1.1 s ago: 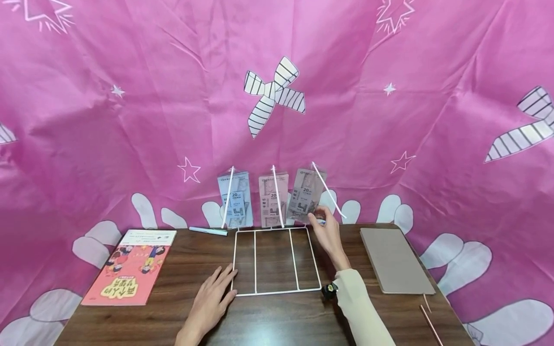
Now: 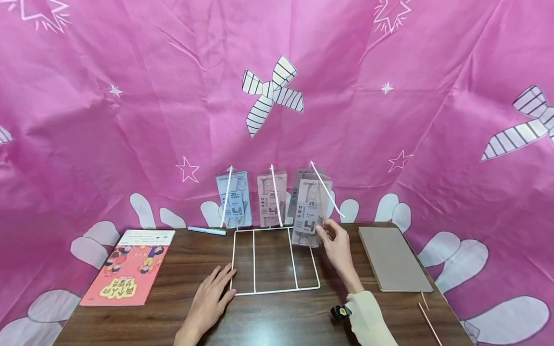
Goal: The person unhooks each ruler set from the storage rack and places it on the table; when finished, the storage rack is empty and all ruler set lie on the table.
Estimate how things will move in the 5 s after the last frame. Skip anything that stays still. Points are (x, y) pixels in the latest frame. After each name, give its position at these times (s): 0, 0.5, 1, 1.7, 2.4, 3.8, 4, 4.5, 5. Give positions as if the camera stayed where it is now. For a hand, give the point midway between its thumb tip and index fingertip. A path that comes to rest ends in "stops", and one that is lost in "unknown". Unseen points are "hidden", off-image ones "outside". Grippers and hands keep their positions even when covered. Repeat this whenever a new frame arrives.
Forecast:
pale grey packaged ruler set: (309, 212) (315, 221) (319, 233) (326, 246) (334, 260) (361, 267) (360, 271) stops
right hand: (324, 230) (326, 239) (333, 251) (339, 266) (348, 282) (376, 282) stops

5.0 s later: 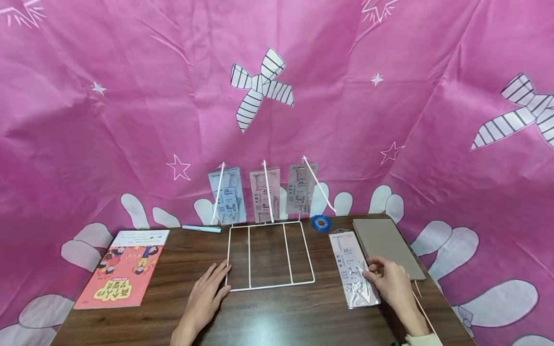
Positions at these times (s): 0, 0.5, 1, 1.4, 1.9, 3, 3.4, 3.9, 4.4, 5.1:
grey packaged ruler set: (299, 189) (299, 189) (299, 189) (296, 189) (302, 190) (310, 212) (312, 217) (313, 221) (317, 230) (326, 246)
right hand: (373, 271) (364, 260) (330, 216) (312, 198) (310, 196) (320, 220) (322, 226) (324, 229) (329, 240) (339, 255)

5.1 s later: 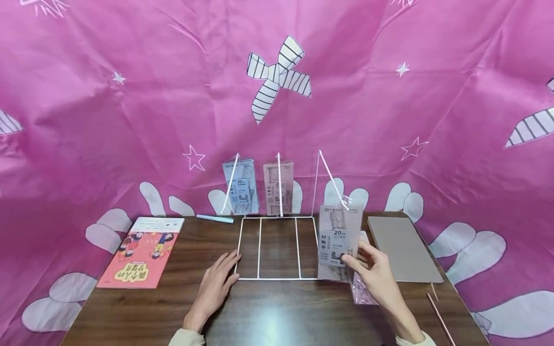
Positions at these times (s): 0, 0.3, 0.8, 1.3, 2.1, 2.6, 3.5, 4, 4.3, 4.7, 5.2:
grey packaged ruler set: (338, 243) (338, 252) (348, 259) (342, 262) (336, 261) (336, 263) (331, 258) stops
pink packaged ruler set: (279, 189) (279, 189) (279, 189) (279, 189) (279, 189) (279, 189) (279, 189) (279, 189) (279, 189) (277, 191) (279, 201)
right hand: (351, 253) (355, 260) (362, 267) (356, 268) (351, 267) (354, 269) (336, 240) (300, 202) (291, 196) (290, 194) (293, 204)

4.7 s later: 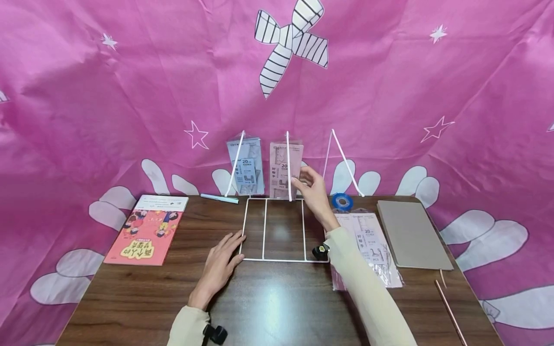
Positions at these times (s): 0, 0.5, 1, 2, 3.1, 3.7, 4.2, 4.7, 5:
pink packaged ruler set: (285, 172) (287, 183) (287, 195) (291, 219) (291, 235) (290, 240) (276, 274) (271, 304) (270, 309)
right hand: (298, 176) (301, 186) (303, 199) (309, 224) (309, 239) (309, 245) (290, 272) (276, 295) (273, 297)

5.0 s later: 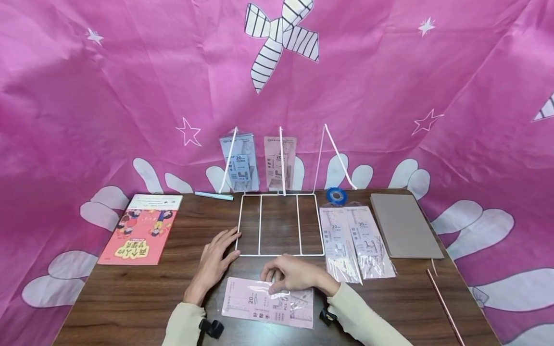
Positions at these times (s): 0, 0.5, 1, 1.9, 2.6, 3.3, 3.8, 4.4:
pink packaged ruler set: (280, 163) (280, 163) (280, 163) (277, 163) (279, 177) (282, 192) (283, 204) (284, 220)
right hand: (270, 291) (269, 274) (293, 191) (289, 163) (292, 175) (293, 190) (296, 203) (299, 219)

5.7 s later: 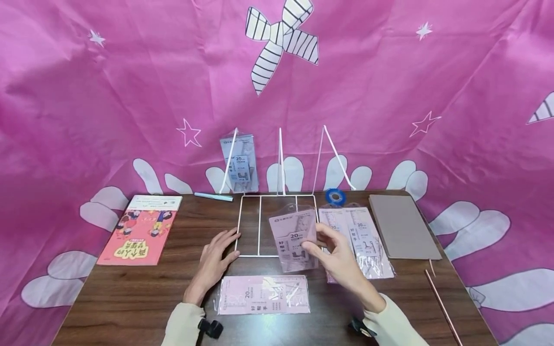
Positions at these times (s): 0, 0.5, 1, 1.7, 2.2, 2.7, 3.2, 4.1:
pink packaged ruler set: (295, 240) (326, 265) (358, 295) stops
left hand: (243, 245) (243, 245) (243, 245) (242, 246) (243, 245) (243, 246) (243, 246) (233, 218)
right hand: (309, 241) (335, 258) (356, 288) (350, 288) (346, 275) (322, 251) stops

